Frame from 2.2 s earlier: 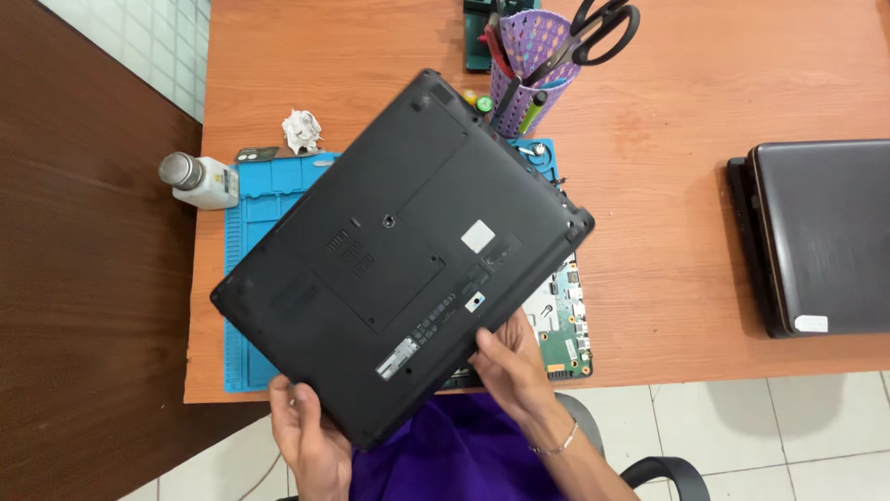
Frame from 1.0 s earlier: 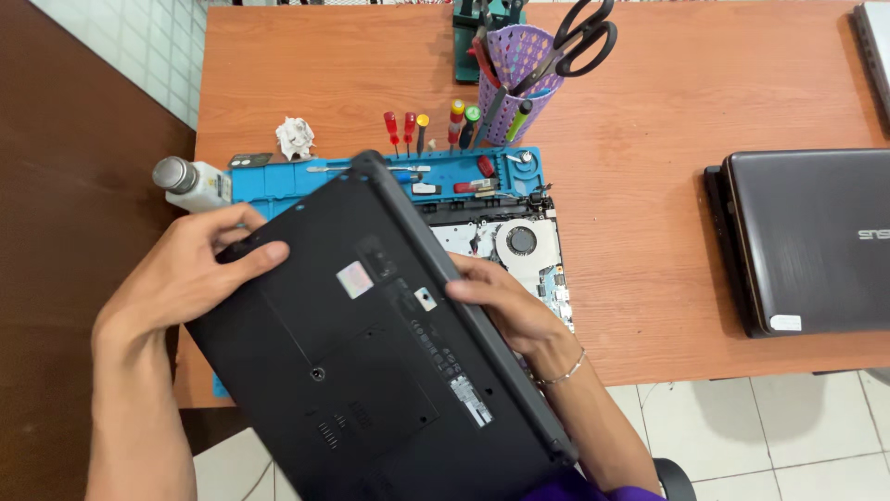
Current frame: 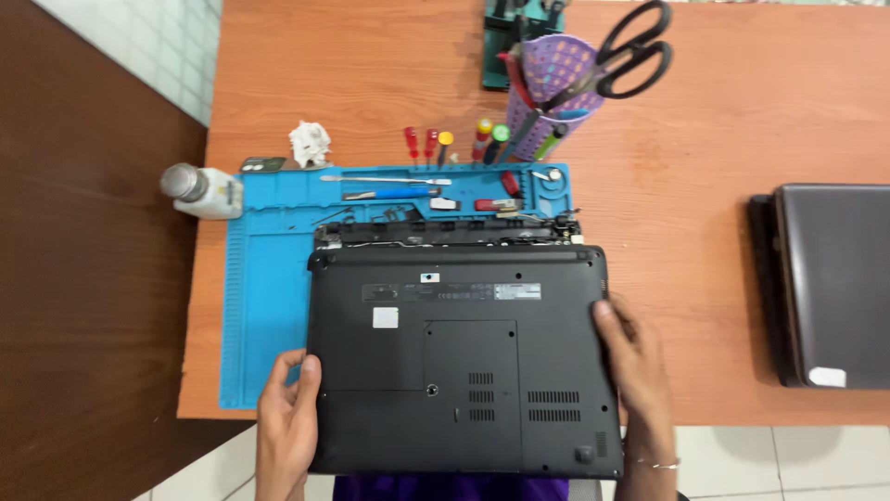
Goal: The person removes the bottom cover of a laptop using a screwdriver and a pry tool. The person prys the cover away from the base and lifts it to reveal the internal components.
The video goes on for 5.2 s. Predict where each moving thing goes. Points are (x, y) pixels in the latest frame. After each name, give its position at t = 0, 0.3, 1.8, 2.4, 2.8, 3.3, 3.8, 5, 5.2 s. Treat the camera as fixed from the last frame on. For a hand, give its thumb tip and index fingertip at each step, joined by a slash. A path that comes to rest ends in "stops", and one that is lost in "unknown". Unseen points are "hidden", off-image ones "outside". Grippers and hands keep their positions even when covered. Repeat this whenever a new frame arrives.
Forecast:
black laptop bottom cover: (462, 362) (459, 379) (433, 379) (434, 380) (436, 377) (435, 376) (436, 379) (441, 344) (441, 352)
left hand: (310, 360)/(321, 361) (301, 369)/(315, 363) (291, 363)/(295, 363) (293, 364)/(298, 363) (295, 362)/(301, 361) (294, 361)/(300, 361) (296, 362)/(303, 361) (294, 336)/(305, 336) (293, 340)/(304, 338)
right hand: (600, 308)/(587, 294) (621, 273)/(615, 303) (572, 236)/(582, 219) (587, 243)/(577, 230) (588, 221)/(578, 220) (579, 223)/(566, 214) (577, 225)/(570, 222) (585, 221)/(578, 211) (580, 204)/(554, 195)

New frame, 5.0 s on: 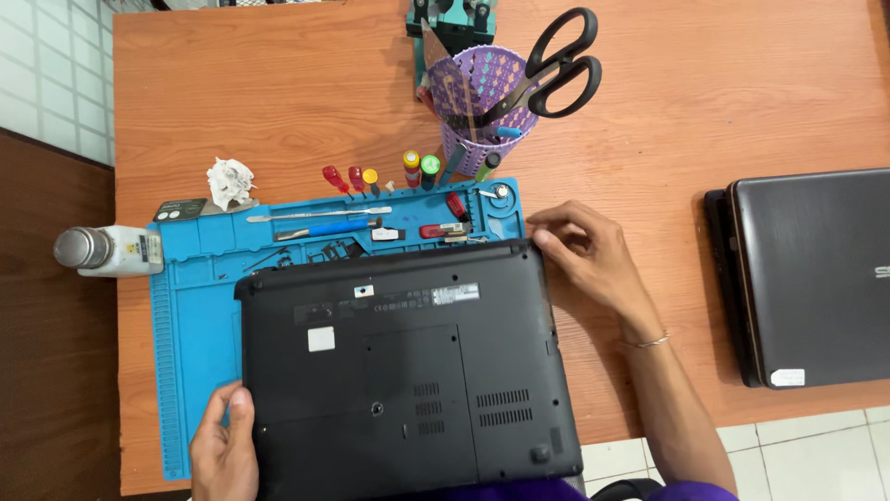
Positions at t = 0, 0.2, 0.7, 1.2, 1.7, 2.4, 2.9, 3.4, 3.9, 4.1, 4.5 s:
black laptop bottom cover: (406, 373) (407, 381) (408, 402) (403, 384) (397, 356) (410, 345) (409, 351) (421, 356) (418, 363) (417, 361) (416, 355)
left hand: (242, 392)/(257, 386) (242, 396)/(257, 388) (245, 401)/(254, 390) (225, 385)/(242, 379) (238, 374)/(250, 367) (273, 355)/(253, 353) (282, 373)/(251, 363) (295, 379)/(263, 375) (300, 377)/(261, 362) stops
right hand: (536, 241)/(529, 229) (526, 232)/(501, 218) (571, 231)/(501, 253) (590, 225)/(505, 242) (547, 225)/(531, 210) (534, 262)/(535, 223) (530, 271)/(539, 226) (535, 284)/(550, 240) (532, 289)/(550, 249) (533, 292)/(548, 255) (533, 284)/(550, 267)

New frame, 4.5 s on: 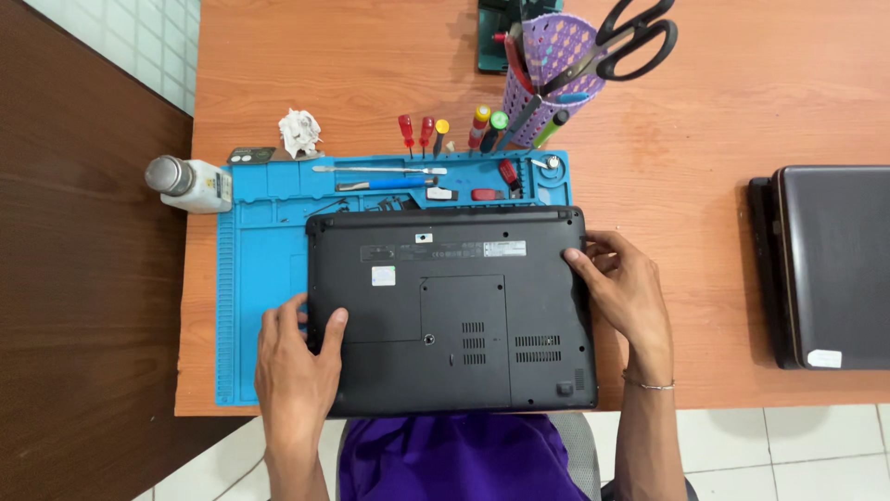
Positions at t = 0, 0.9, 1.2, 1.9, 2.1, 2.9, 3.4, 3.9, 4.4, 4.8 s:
black laptop bottom cover: (451, 310) (453, 300) (453, 307) (449, 310) (446, 314) (447, 330) hidden hidden hidden hidden
matte black Acer laptop with side logo: (451, 309) (452, 302) (454, 311) (450, 316) (447, 321) (443, 333) (757, 357) (751, 390) (634, 387) (515, 361)
left hand: (345, 314)/(304, 300) (344, 354)/(306, 342) (333, 338)/(305, 341) (341, 359)/(319, 351) (335, 378)/(296, 360) (330, 457)/(235, 424) outside outside outside (608, 478)/(635, 435)
right hand: (568, 253)/(584, 241) (575, 335)/(595, 314) (581, 326)/(594, 323) (592, 324)/(588, 308) (602, 325)/(605, 304) (604, 280)/(598, 236) (619, 219)/(563, 206) (633, 251)/(579, 223) (582, 328)/(533, 294) (545, 331)/(500, 300)

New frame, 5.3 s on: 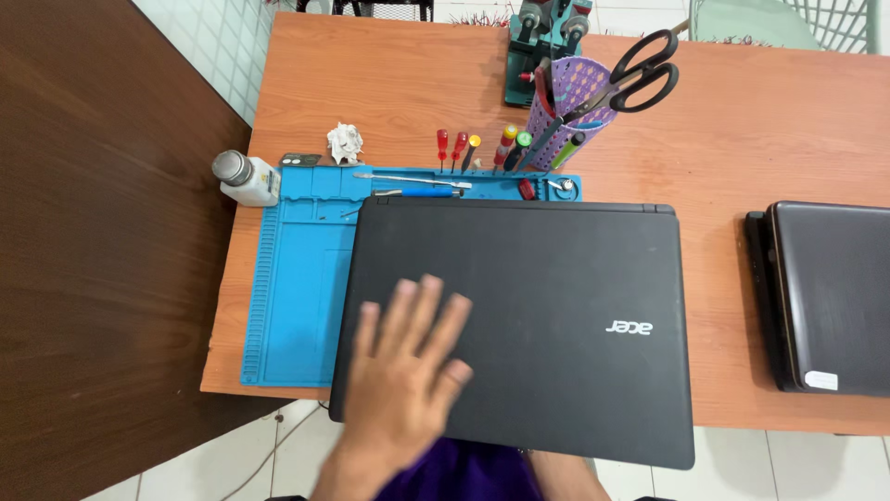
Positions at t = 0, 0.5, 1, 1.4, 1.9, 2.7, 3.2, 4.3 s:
matte black Acer laptop with side logo: (515, 324) (474, 335) (492, 326) (453, 331) (447, 317) (445, 319) (444, 311) (453, 313)
left hand: (461, 362)/(451, 296) (504, 341)/(494, 275) (359, 296)/(349, 279) (326, 296)/(321, 279) (335, 289)/(322, 265) (344, 282)/(309, 267) (348, 279)/(316, 265) (305, 266)/(296, 273)
right hand: (529, 317)/(491, 295) (509, 327)/(472, 303) (533, 314)/(498, 290) (593, 297)/(558, 277) (556, 283)/(572, 259) (549, 276)/(575, 272) (558, 278)/(578, 263) (633, 266)/(622, 242)

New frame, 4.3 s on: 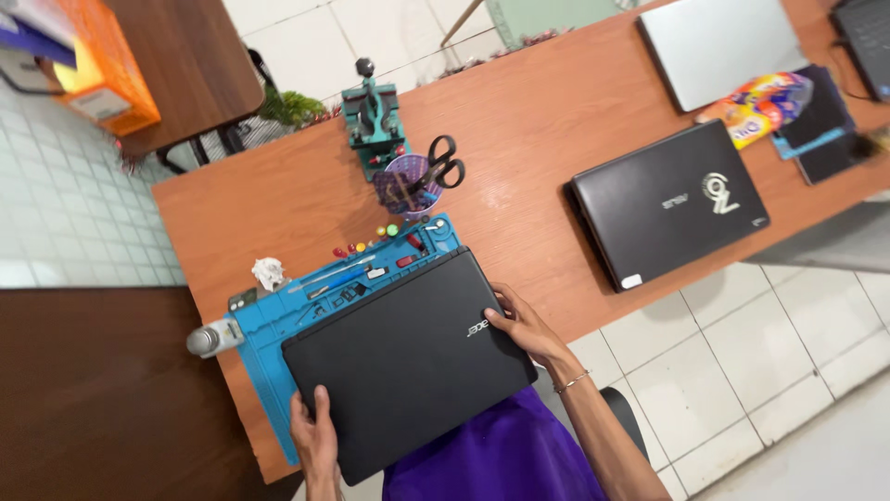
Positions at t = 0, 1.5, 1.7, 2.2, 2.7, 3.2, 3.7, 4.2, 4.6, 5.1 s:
matte black Acer laptop with side logo: (410, 362) (577, 132) (575, 126) (573, 117) (578, 111) (568, 105) (568, 105) (568, 105) (568, 105) hidden
dark ASUS laptop with white stickers: (672, 203) (672, 203) (672, 203) (672, 203) (672, 203) (674, 192) (653, 211) (645, 225) (609, 164) (587, 113)
left hand: (319, 385)/(312, 382) (531, 112)/(516, 115) (531, 103)/(518, 108) (540, 92)/(520, 98) (547, 91)/(524, 89) (594, 157)/(579, 162) (613, 197)/(588, 207) (604, 216)/(576, 226) (567, 153)/(543, 163) (543, 103)/(522, 119)
right hand: (486, 312)/(481, 289) (665, 71)/(668, 64) (653, 71)/(661, 56) (648, 64)/(664, 45) (650, 61)/(669, 37) (730, 97)/(750, 68) (732, 151)/(747, 148) (726, 168)/(735, 167) (688, 113)/(694, 108) (657, 63)/(665, 61)

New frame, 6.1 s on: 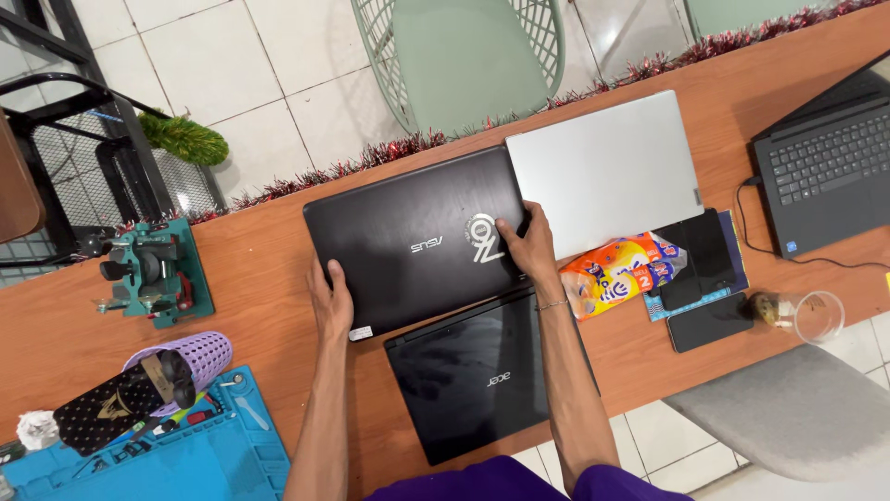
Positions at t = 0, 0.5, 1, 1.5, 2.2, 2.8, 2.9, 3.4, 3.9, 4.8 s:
smudged black Acer laptop with center logo: (494, 377) (494, 377) (494, 377) (490, 398) (428, 446) outside outside outside outside outside
left hand: (335, 260)/(321, 245) (334, 265)/(320, 250) (375, 387)/(371, 375) (408, 402)/(387, 392) (328, 440)/(331, 425) outside outside outside outside outside
right hand: (498, 221)/(525, 203) (499, 230)/(525, 204) (578, 347)/(594, 335) (558, 366)/(577, 351) (515, 380)/(506, 380) (363, 429)/(369, 407) (339, 439)/(354, 410) outside/(270, 467) outside/(223, 473) outside/(206, 485)

